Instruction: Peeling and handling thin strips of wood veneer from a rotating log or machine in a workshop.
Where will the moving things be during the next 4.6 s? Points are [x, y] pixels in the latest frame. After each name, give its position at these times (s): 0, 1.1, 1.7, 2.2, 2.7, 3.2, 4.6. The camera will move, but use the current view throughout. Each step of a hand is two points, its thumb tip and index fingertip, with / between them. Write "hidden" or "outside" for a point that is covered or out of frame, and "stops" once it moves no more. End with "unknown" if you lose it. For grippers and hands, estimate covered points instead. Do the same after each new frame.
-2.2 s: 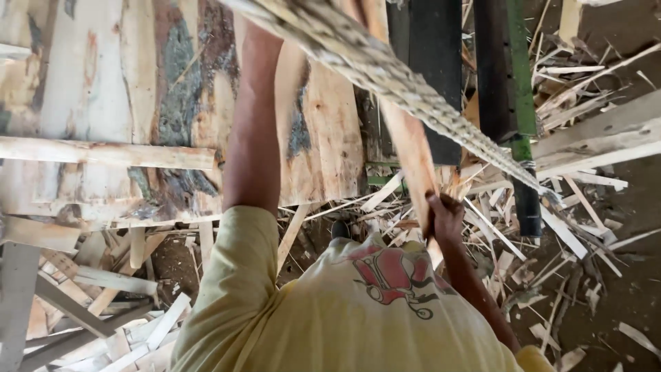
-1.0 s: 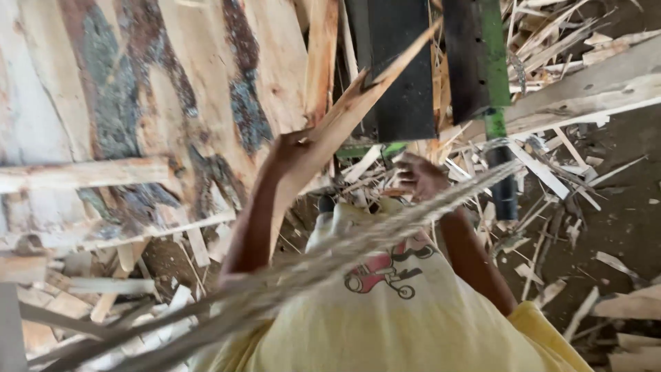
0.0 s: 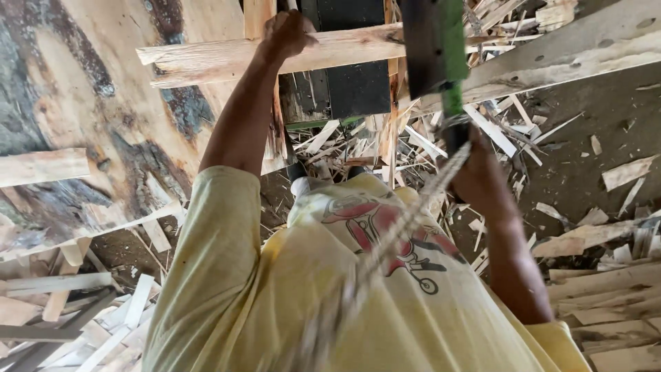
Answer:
long pale veneer strip: [294, 54] [332, 31] [291, 50] [275, 58] [181, 106] [115, 130] [115, 130]
reddish-edged veneer strip: [258, 19] [258, 19] [258, 19] [258, 19] [258, 19] [259, 65] [287, 70]
green cutter lever with blade and black handle: [446, 50] [435, 63] [445, 63] [407, 60] [425, 56] [423, 53] [436, 75]
braided rope: [367, 269] [261, 254] [318, 260] [223, 257] [243, 294] [218, 279] [342, 288]
left hand: [319, 46]/[313, 35] outside [267, 48]/[253, 55] [269, 55]/[254, 57] [146, 65]/[115, 71] [272, 96]/[239, 85] [227, 85]/[228, 89]
right hand: [450, 158]/[448, 129] [432, 165]/[435, 143] [441, 161]/[446, 143] [412, 154]/[425, 135] [414, 163]/[425, 154] [421, 167]/[424, 150] [422, 184]/[436, 161]

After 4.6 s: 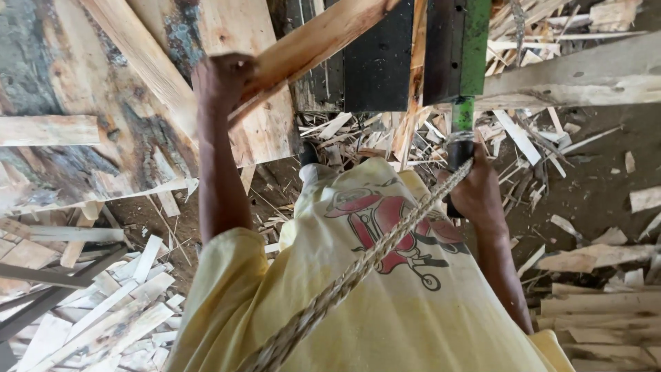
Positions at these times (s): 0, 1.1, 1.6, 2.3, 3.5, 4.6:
reddish-edged veneer strip: [310, 46] [309, 19] [359, 51] [355, 51] [367, 43] [368, 45]
green cutter lever with blade and black handle: [468, 62] [439, 66] [456, 61] [458, 58] [456, 54] [418, 60]
braided rope: [356, 271] [282, 250] [263, 258] [250, 262] [258, 254] [268, 273]
left hand: [249, 57]/[249, 61] [271, 27]/[268, 24] [347, 29]/[334, 10] [346, 85]/[344, 89] [359, 66]/[349, 51] [365, 38]/[361, 25]
right hand: [441, 175]/[457, 153] [421, 169]/[433, 153] [433, 163]/[446, 148] [433, 168]/[445, 149] [437, 170]/[432, 169] [409, 162]/[424, 136]

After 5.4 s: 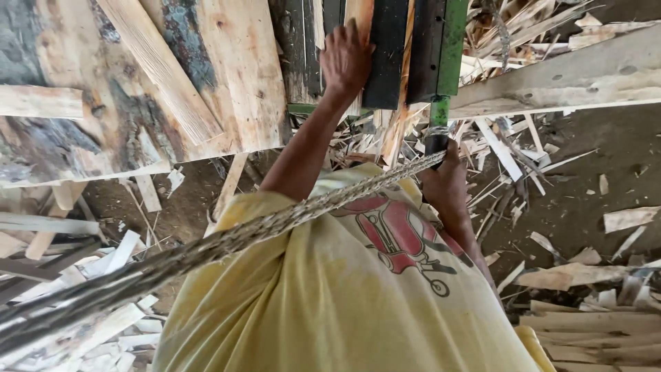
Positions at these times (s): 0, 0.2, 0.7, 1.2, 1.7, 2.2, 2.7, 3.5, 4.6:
long pale veneer strip: [158, 64] [158, 64] [158, 64] [158, 64] [158, 64] [158, 64] [158, 64] [158, 64] outside
reddish-edged veneer strip: [357, 26] [355, 82] [349, 19] [314, 31] [331, 38] [339, 37] [291, 36] [181, 133] [179, 39]
green cutter lever with blade and black handle: [446, 62] [450, 64] [467, 60] [466, 60] [451, 57] [464, 59] [433, 61] [404, 59] hidden
braided rope: [232, 240] [234, 224] [244, 222] [270, 248] [244, 228] [270, 251] [200, 165] hidden hidden
left hand: [371, 47]/[349, 24] [374, 31]/[354, 8] [352, 29]/[348, 24] [300, 34]/[307, 41] [349, 48]/[347, 47] [357, 52]/[357, 55] [318, 48]/[313, 47] [220, 180]/[220, 162] outside
right hand: [425, 167]/[432, 145] [421, 163]/[435, 143] [431, 160]/[445, 142] [436, 165]/[449, 147] [423, 159]/[434, 137] [430, 156]/[440, 137] [410, 157]/[417, 142] [237, 181]/[236, 170] [199, 89]/[210, 73]

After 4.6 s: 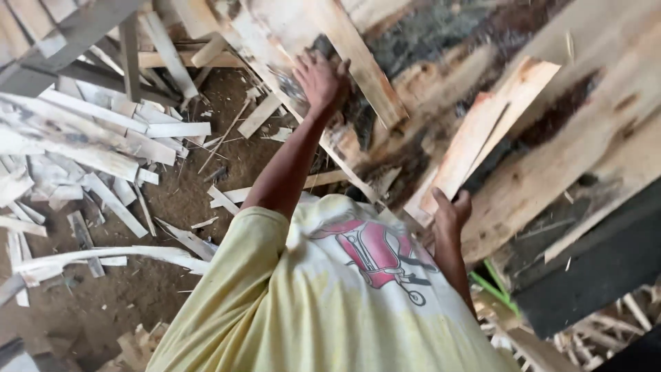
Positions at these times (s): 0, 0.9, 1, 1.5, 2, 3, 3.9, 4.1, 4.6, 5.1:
long pale veneer strip: [506, 114] [378, 103] [370, 99] [295, 49] hidden hidden hidden hidden hidden hidden
reddish-edged veneer strip: [462, 155] [368, 140] [364, 142] [285, 100] hidden hidden hidden hidden hidden hidden
pale rectangular veneer strip: [359, 60] outside outside outside hidden hidden hidden hidden hidden hidden
left hand: [346, 60]/[310, 46] [339, 78]/[312, 64] [332, 80]/[318, 72] [211, 54]/[221, 53] [95, 109]/[100, 104] outside/[44, 210] [129, 211]/[155, 229] [305, 142]/[340, 132] [356, 131]/[368, 94] [364, 125]/[376, 85]
right hand: [433, 186]/[449, 185] [387, 179]/[392, 168] [378, 189]/[381, 177] [324, 167]/[329, 154] [193, 132]/[189, 118] [347, 135]/[360, 124] [336, 157]/[347, 149] [346, 174]/[361, 167] [381, 182]/[409, 180] [367, 152]/[413, 145]

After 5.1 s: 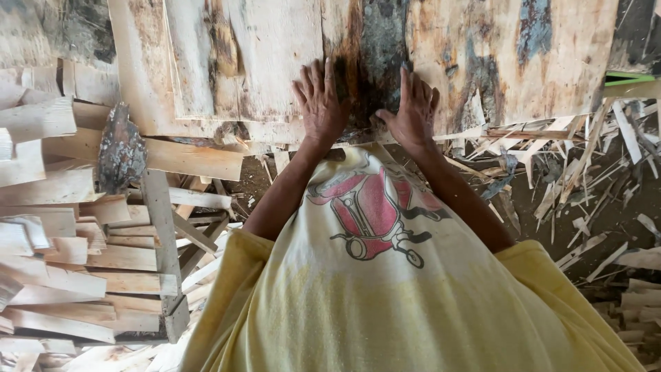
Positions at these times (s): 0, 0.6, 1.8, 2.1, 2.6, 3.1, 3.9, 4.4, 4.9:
long lichen-covered bark strip: [380, 52] [380, 52] [380, 52] [380, 52] [380, 52] [380, 52] outside [362, 14] [362, 14]
left hand: [351, 98]/[326, 60] [333, 64]/[306, 35] [332, 57]/[291, 16] [333, 55]/[290, 13] [331, 54]/[289, 14] [329, 52]/[287, 12] [328, 58]/[289, 16] [333, 56]/[295, 15] [362, 69]/[337, 41]
right hand: [375, 114]/[405, 67] [405, 103]/[404, 88] [364, 104]/[365, 61] [354, 94]/[351, 59] [348, 64]/[358, 24] [336, 57]/[344, 0] [361, 43]/[368, 20] [375, 51]/[391, 20] [390, 80]/[414, 45]

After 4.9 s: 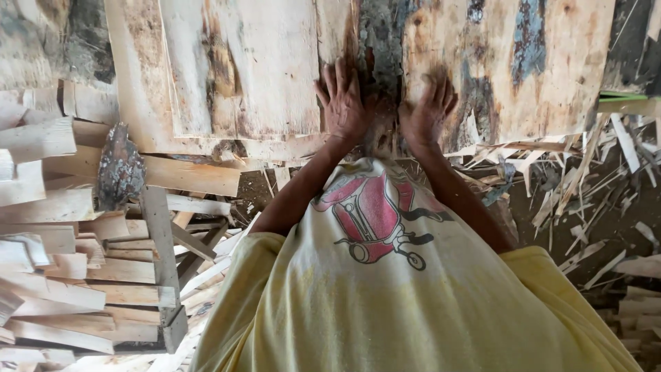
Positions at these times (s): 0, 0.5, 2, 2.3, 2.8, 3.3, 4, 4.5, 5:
long lichen-covered bark strip: [382, 57] [388, 56] [378, 8] outside outside outside outside outside outside
left hand: [375, 96]/[351, 69] [374, 87]/[357, 66] [356, 57]/[357, 60] outside/[360, 2] [338, 4]/[338, 21] [337, 15]/[335, 14] [351, 23]/outside [348, 24]/outside [348, 21]/outside
right hand: [402, 105]/[426, 74] [391, 103]/[400, 79] [372, 69]/[377, 58] [367, 72]/[362, 67] [348, 80]/[355, 68] [349, 30]/[361, 22] outside outside outside

